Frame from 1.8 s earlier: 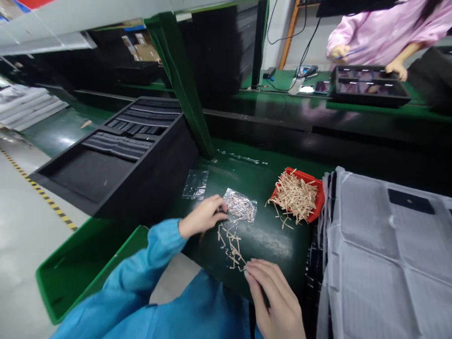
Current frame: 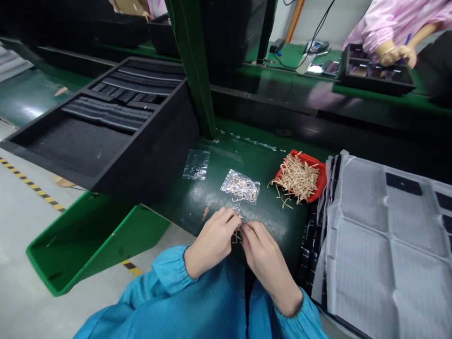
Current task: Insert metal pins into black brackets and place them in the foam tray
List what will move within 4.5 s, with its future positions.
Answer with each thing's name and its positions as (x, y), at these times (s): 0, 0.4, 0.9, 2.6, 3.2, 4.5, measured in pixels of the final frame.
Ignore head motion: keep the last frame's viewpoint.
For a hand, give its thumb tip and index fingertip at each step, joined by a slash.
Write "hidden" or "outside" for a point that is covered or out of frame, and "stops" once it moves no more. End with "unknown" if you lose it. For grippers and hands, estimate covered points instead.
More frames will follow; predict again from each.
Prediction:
black bracket: hidden hidden hidden outside (345, 283) (353, 315)
small metal pin: (241, 224) (243, 227) hidden outside (355, 280) hidden
left hand: (229, 225)/(239, 234) (232, 229)/(240, 237) (236, 230)/(238, 230) outside (362, 294)/(365, 284) (331, 281)/(323, 304)
right hand: (247, 235)/(237, 230) (248, 238)/(238, 235) (254, 245)/(245, 243) outside (371, 284)/(362, 294) (379, 322)/(423, 336)

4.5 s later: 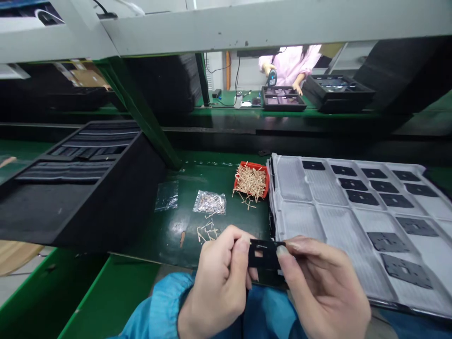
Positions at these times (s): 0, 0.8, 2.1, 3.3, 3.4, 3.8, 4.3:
black bracket: (266, 255) (281, 294) (247, 303) hidden hidden hidden hidden
small metal pin: hidden hidden hidden hidden hidden (195, 230) (202, 239)
left hand: (246, 237)/(254, 260) (277, 310)/(285, 303) (260, 321)/(262, 310) (212, 192)/(210, 192) (203, 217)/(203, 216) (191, 226)/(192, 230) (194, 223)/(194, 232)
right hand: (283, 255)/(293, 247) (304, 282)/(292, 301) unknown

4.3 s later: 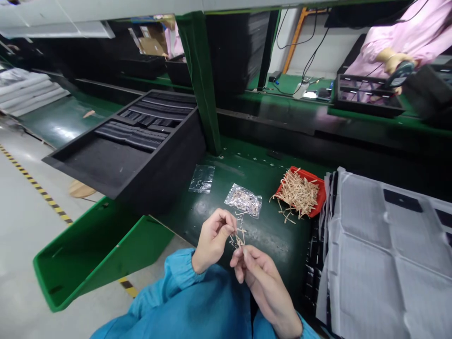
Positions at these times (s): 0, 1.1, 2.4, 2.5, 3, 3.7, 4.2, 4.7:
black bracket: (403, 201) (403, 201) (403, 201) (403, 201) (409, 201) (279, 220) (290, 261) (290, 262)
small metal pin: (238, 240) (237, 250) (261, 240) (266, 246) (282, 257) (313, 277) (303, 267) (301, 269)
left hand: (234, 222)/(230, 228) (230, 238)/(229, 244) (273, 240)/(267, 186) (275, 247)/(276, 195) outside (297, 221)/(289, 218) (298, 272)/(306, 263) (293, 272)/(304, 262)
right hand: (245, 250)/(233, 256) (243, 263)/(239, 270) (275, 231)/(253, 233) (275, 237)/(262, 244) (274, 255)/(266, 258) (336, 288)/(330, 270) (316, 273)/(323, 262) (313, 271)/(319, 264)

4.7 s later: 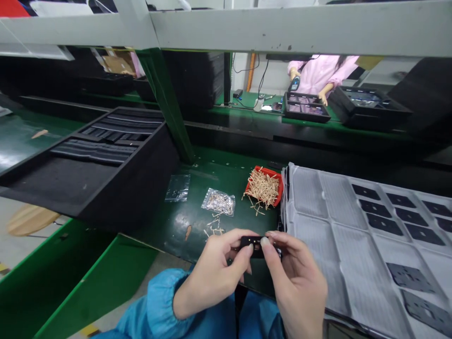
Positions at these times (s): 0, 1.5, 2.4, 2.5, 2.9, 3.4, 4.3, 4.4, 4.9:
black bracket: (256, 246) (240, 260) (249, 300) (249, 298) (254, 296) (254, 289) hidden hidden hidden
left hand: (253, 248)/(262, 239) (248, 244)/(241, 254) (256, 311)/(266, 302) (253, 311)/(265, 309) (249, 315)/(275, 319) (237, 309)/(255, 307) (211, 229)/(210, 228) (209, 227)/(211, 230) (210, 228)/(215, 233)
right hand: (266, 243)/(271, 237) (262, 276)/(257, 266) (275, 323)/(270, 315) (272, 314)/(267, 320) (267, 303)/(267, 323) (265, 292)/(261, 301) (228, 263)/(222, 268) (226, 265)/(221, 270) (229, 236)/(226, 239)

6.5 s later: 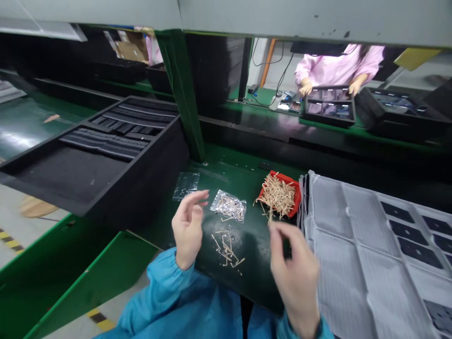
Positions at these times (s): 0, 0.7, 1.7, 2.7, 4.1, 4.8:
black bracket: (441, 316) (441, 316) (429, 235) (276, 276) (281, 319) outside
small metal pin: (270, 219) (261, 265) hidden (283, 277) hidden hidden
left hand: (199, 204)/(205, 194) (364, 262)/(342, 241) (409, 235)/(408, 236) (282, 283)/(286, 284) (275, 296)/(274, 283) outside
right hand: (271, 232)/(268, 225) (267, 267)/(259, 267) outside (294, 280)/(293, 289) (306, 333)/outside outside

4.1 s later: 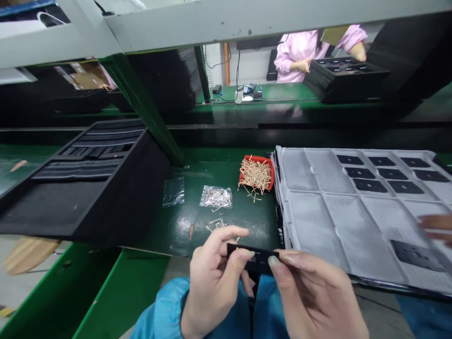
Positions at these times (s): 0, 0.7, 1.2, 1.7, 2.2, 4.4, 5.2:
black bracket: (254, 259) (275, 284) (260, 297) (257, 314) (260, 333) hidden hidden
left hand: (246, 244)/(248, 237) (280, 301)/(271, 294) outside/(260, 308) (275, 318)/(270, 311) outside/(275, 328) (228, 160)/(226, 155) (210, 213)/(216, 214)
right hand: (274, 263)/(287, 261) (294, 269)/(283, 284) (290, 287)/(286, 296) (296, 286)/(288, 309) (298, 305)/(308, 312) (264, 244)/(258, 234) (235, 254)/(229, 247)

